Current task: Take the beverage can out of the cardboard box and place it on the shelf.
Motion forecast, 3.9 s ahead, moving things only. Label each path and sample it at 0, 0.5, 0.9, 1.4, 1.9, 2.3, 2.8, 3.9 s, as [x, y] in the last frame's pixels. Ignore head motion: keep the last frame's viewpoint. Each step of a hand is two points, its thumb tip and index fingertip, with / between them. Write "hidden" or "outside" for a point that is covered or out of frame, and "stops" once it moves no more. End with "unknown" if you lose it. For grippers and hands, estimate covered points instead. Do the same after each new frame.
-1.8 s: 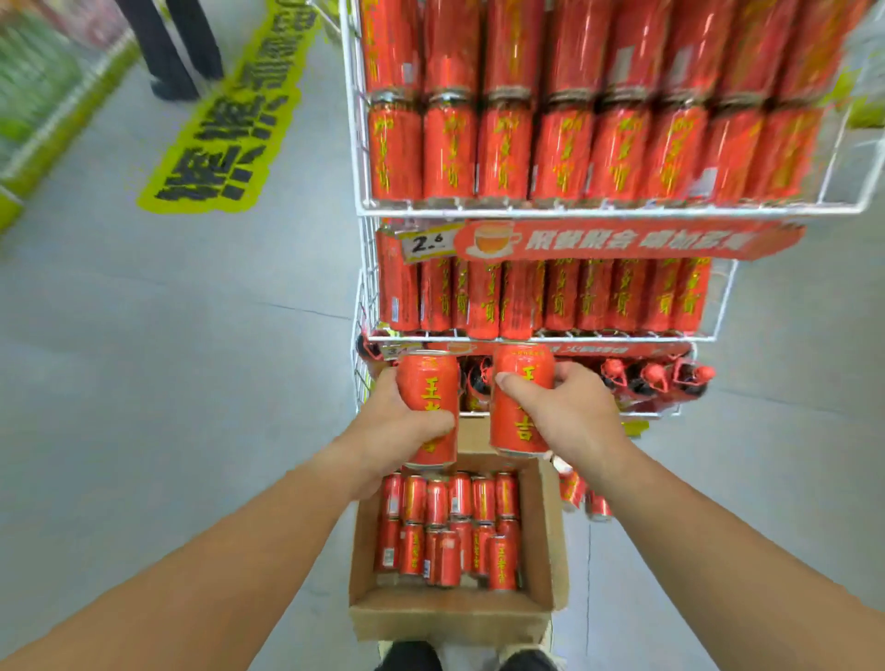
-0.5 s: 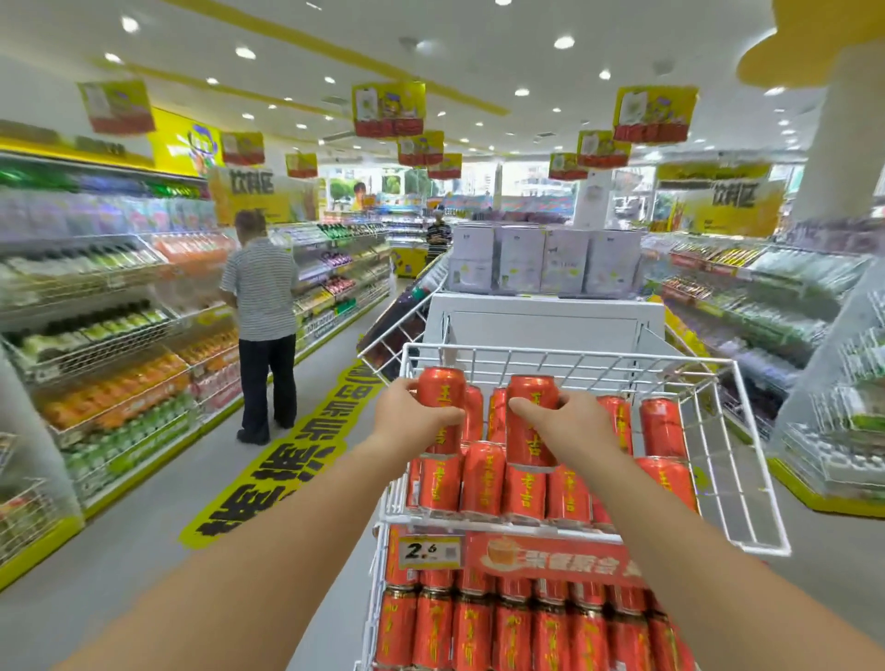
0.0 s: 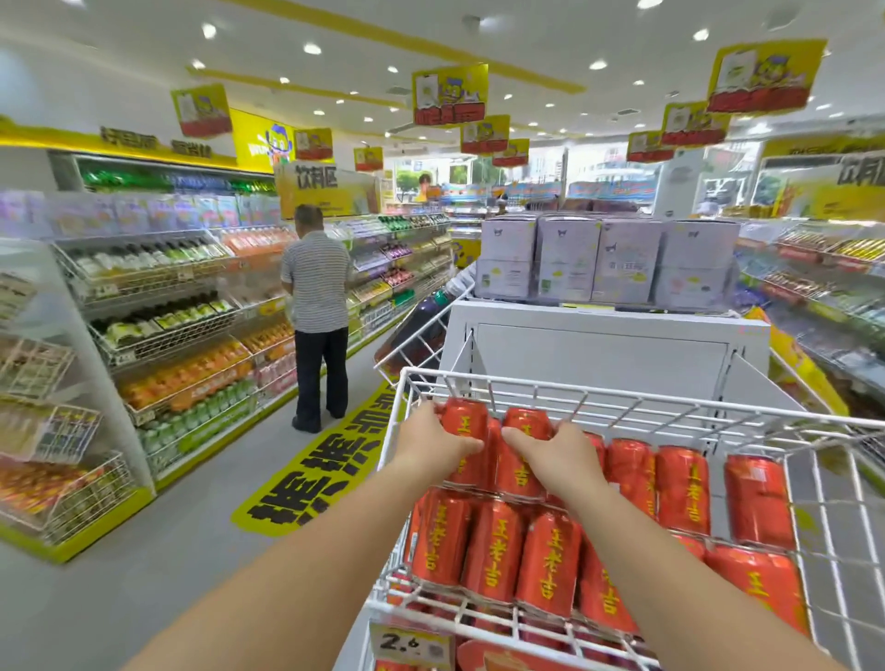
left hand: [486, 446]/[458, 422] [475, 446]/[463, 436] [471, 458]/[450, 439] [468, 484]/[436, 451] [463, 537]/[441, 455] [425, 638]/[426, 522] outside outside
right hand: [501, 428]/[538, 435] [494, 425]/[532, 430] [494, 438]/[527, 431] [496, 451]/[538, 433] [497, 492]/[533, 443] [480, 597]/[524, 526] outside outside

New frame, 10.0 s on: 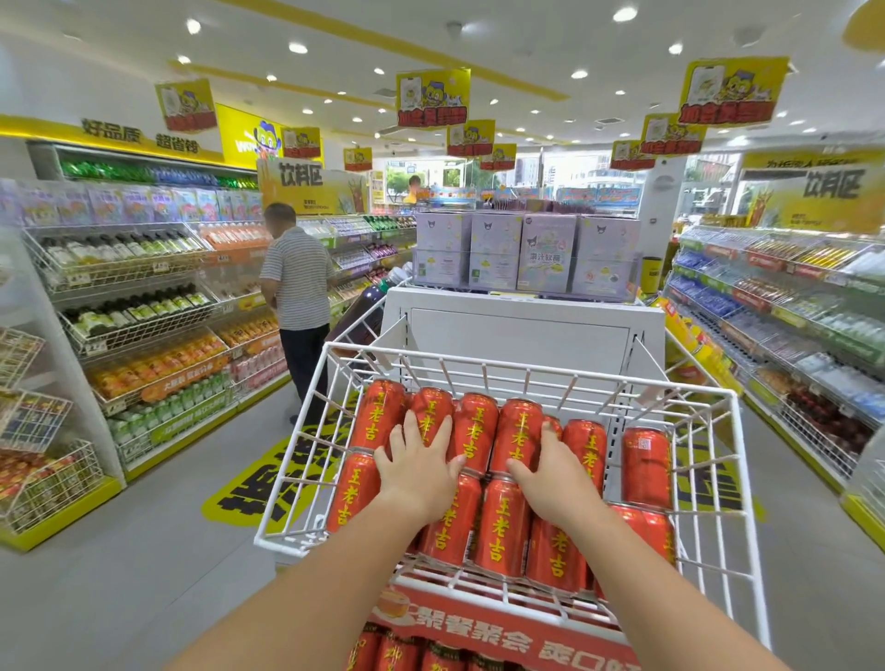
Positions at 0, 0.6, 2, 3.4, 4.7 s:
left hand: [460, 451]/[446, 410] [444, 518]/[424, 439] outside outside outside
right hand: [509, 455]/[548, 415] [484, 506]/[521, 453] outside outside outside

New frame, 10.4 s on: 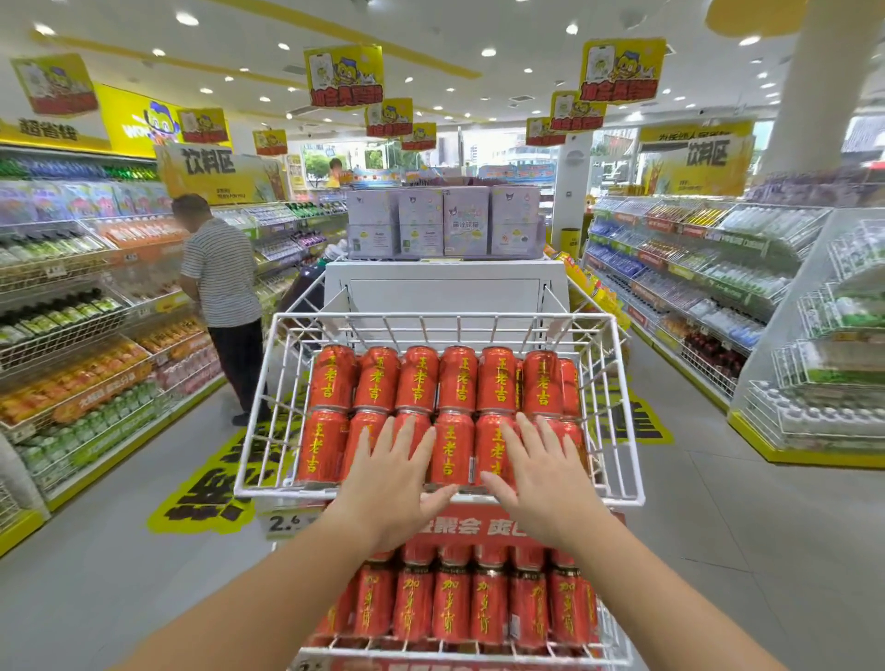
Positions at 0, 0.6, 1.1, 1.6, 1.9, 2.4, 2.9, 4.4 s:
left hand: [458, 482]/[435, 422] outside/[282, 610] outside outside outside outside outside outside
right hand: [483, 466]/[504, 417] [347, 649]/[394, 571] outside outside outside outside outside outside

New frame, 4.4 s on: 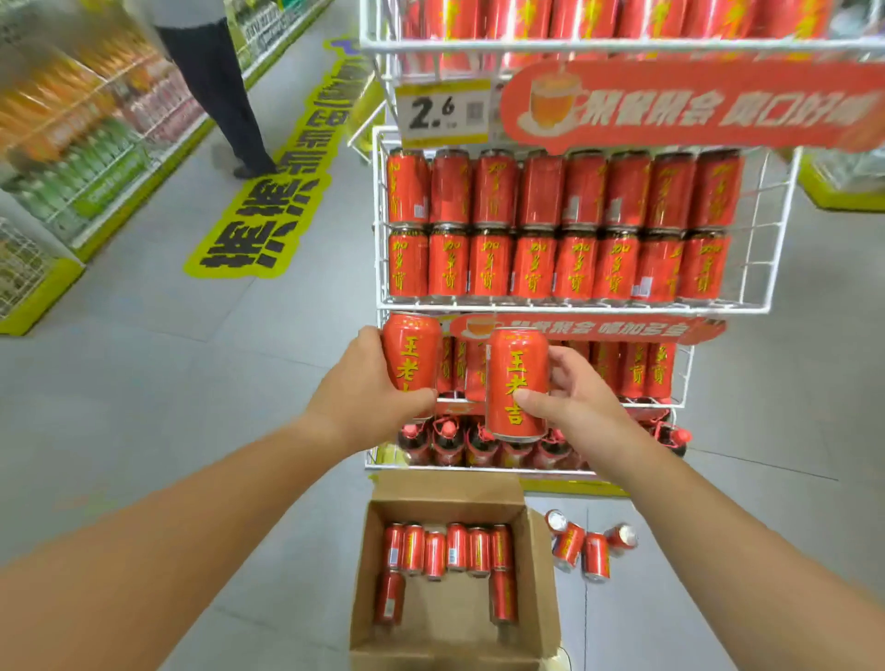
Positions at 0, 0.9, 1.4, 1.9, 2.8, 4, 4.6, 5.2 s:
red beverage can: [412, 365] outside outside outside outside outside hidden hidden
red beverage can: [517, 383] outside outside outside outside outside hidden hidden
left hand: [436, 398]/[400, 357] outside outside outside [448, 3]/outside [447, 235]/[406, 153] [440, 484]/[413, 430] [437, 594]/[418, 553]
right hand: [507, 397]/[525, 354] outside outside outside outside [514, 241]/[548, 163] [494, 463]/[506, 415] [483, 581]/[491, 553]

